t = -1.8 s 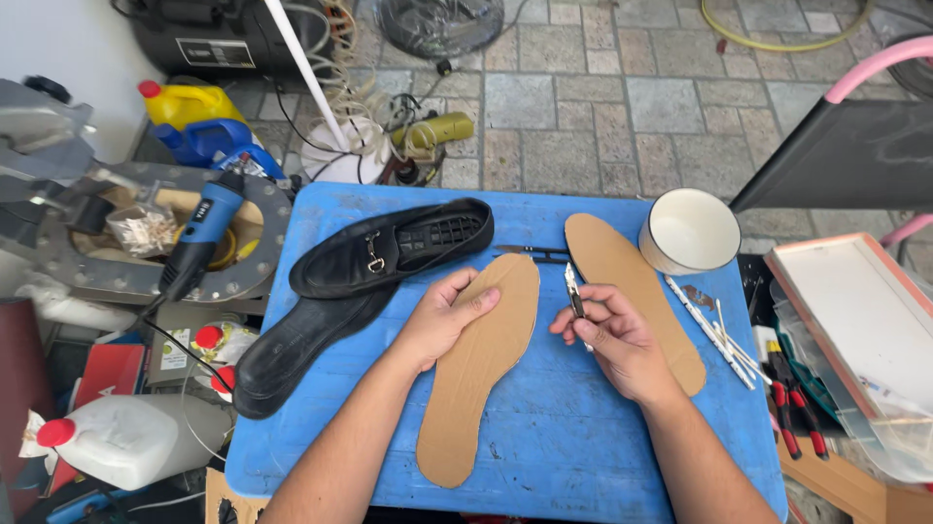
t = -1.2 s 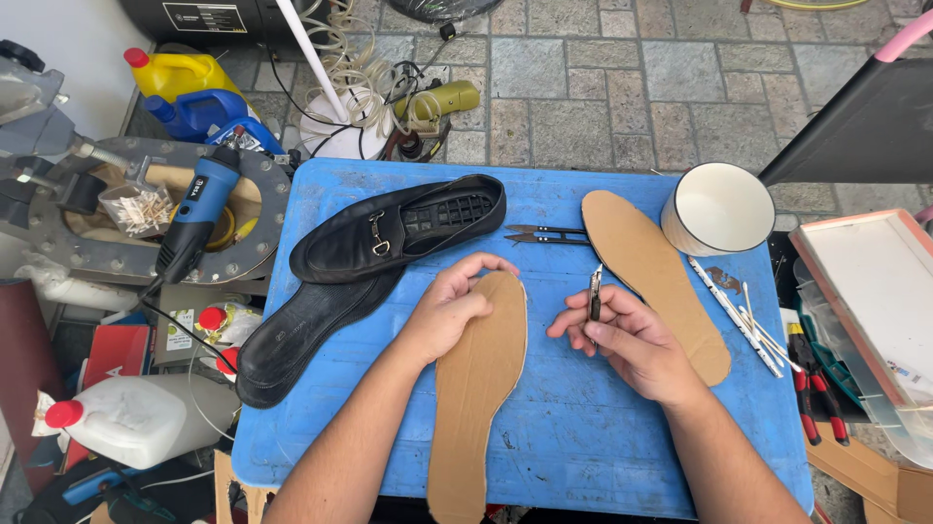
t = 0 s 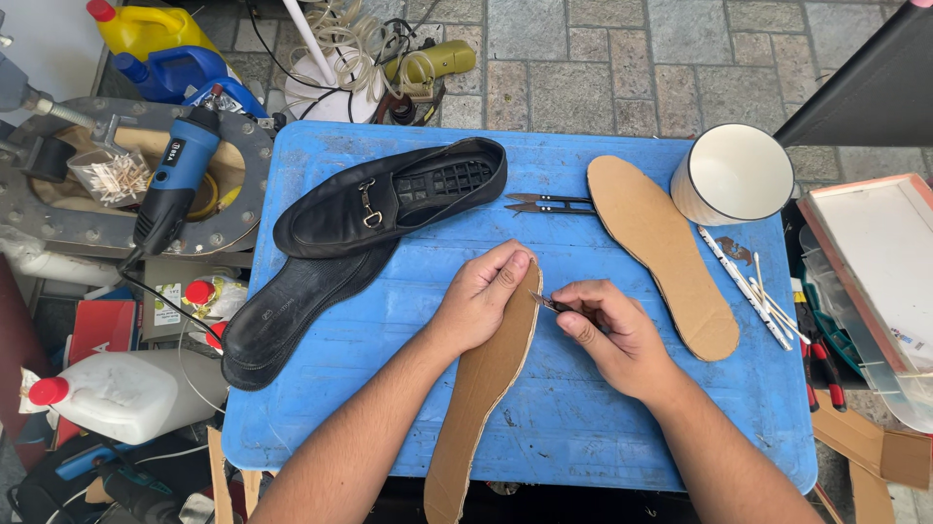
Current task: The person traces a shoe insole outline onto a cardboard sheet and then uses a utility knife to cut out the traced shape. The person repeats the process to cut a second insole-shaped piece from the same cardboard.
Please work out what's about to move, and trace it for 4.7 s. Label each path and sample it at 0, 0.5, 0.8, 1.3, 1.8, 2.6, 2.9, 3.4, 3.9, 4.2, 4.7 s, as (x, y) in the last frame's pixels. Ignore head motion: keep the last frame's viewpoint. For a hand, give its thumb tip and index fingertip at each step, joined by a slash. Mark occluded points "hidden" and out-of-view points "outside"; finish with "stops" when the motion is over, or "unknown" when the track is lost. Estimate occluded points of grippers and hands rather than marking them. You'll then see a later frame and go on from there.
cardboard insole cutout: (481, 378) (487, 379) (491, 383) (495, 381) (494, 381) (477, 393) stops
black utility knife: (561, 307) (565, 305) (566, 304) (569, 302) (570, 299) (588, 293) (583, 308) (576, 307) stops
left hand: (524, 256)/(534, 277) (525, 259)/(534, 279) (528, 260)/(536, 277) (525, 256)/(535, 273) (519, 251)/(529, 268) (549, 312)/(547, 302) (550, 327)/(555, 313) stops
right hand: (564, 323)/(559, 300) (560, 319)/(550, 278) (559, 316)/(553, 279) (561, 311)/(555, 276) (559, 305)/(551, 271) (590, 304)/(569, 271) (585, 322)/(561, 289) (581, 319)/(560, 295) (577, 317)/(557, 293) stops

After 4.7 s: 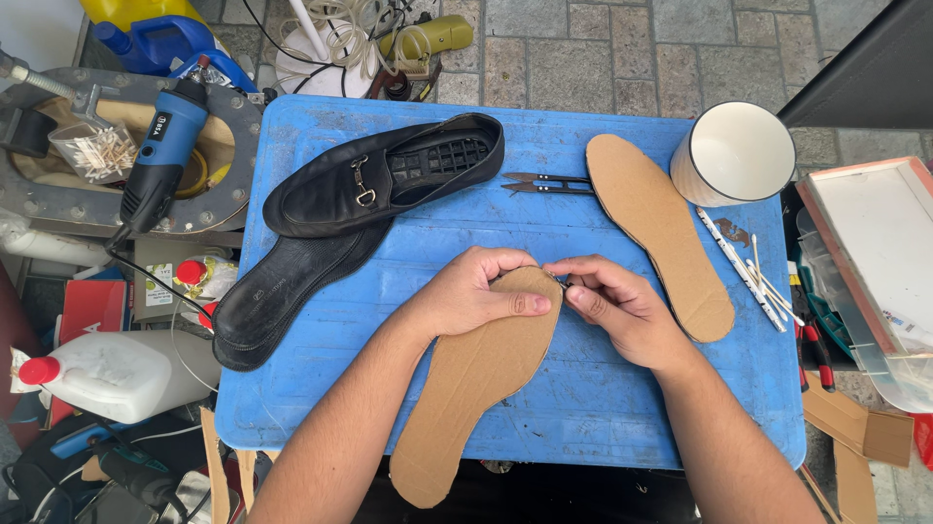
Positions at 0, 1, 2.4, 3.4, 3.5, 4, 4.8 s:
cardboard insole cutout: (468, 378) (508, 250) (510, 264) (518, 272) (520, 274) (525, 277) (529, 284)
black utility knife: (570, 287) (636, 210) (566, 303) stops
left hand: (547, 308)/(550, 294) (413, 224)/(383, 215) (518, 238)/(451, 180) (513, 231)/(492, 176) (514, 234)/(494, 181) (522, 244)/(500, 186) (526, 246)/(507, 191)
right hand: (570, 296)/(551, 274) (631, 260)/(618, 233) (557, 312)/(547, 290) (555, 306)/(546, 281) stops

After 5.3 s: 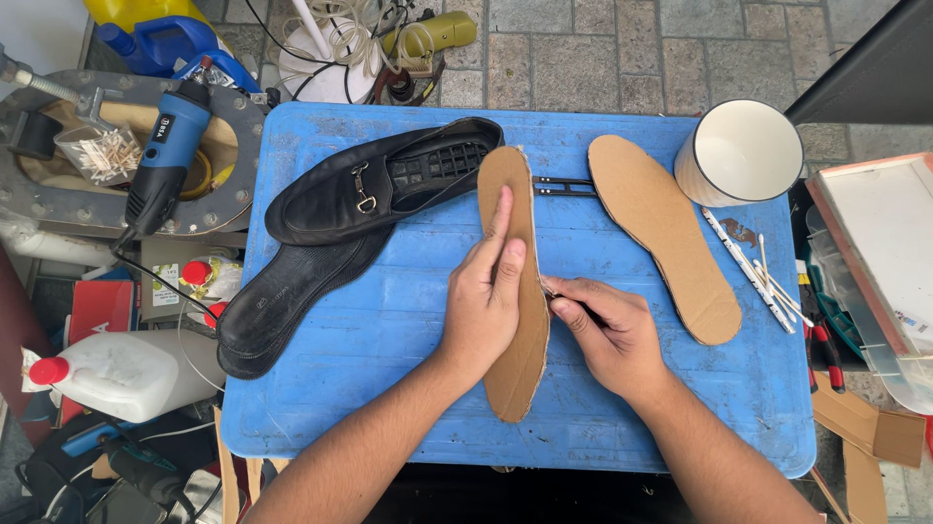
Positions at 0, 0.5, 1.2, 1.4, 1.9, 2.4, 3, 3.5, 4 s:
cardboard insole cutout: (525, 288) (533, 296) (555, 317) (543, 318) (516, 341) (516, 371) (520, 387) stops
black utility knife: (569, 301) (572, 296) (595, 265) (591, 273) (572, 289) (574, 297) (562, 299) stops
left hand: (520, 244)/(504, 191) (527, 249)/(513, 198) (562, 276)/(527, 207) (549, 287)/(494, 219) (526, 250)/(518, 208) (505, 236)/(514, 252) (505, 241)/(513, 279) (510, 251)/(512, 289) (503, 247)/(513, 281)
right hand: (556, 305)/(545, 279) (559, 297)/(553, 274) (583, 272)/(582, 249) (579, 279)/(572, 257) (567, 302)/(561, 260) (558, 320)/(553, 276) (553, 310)/(544, 268) (555, 310)/(543, 280) (554, 307)/(539, 275)

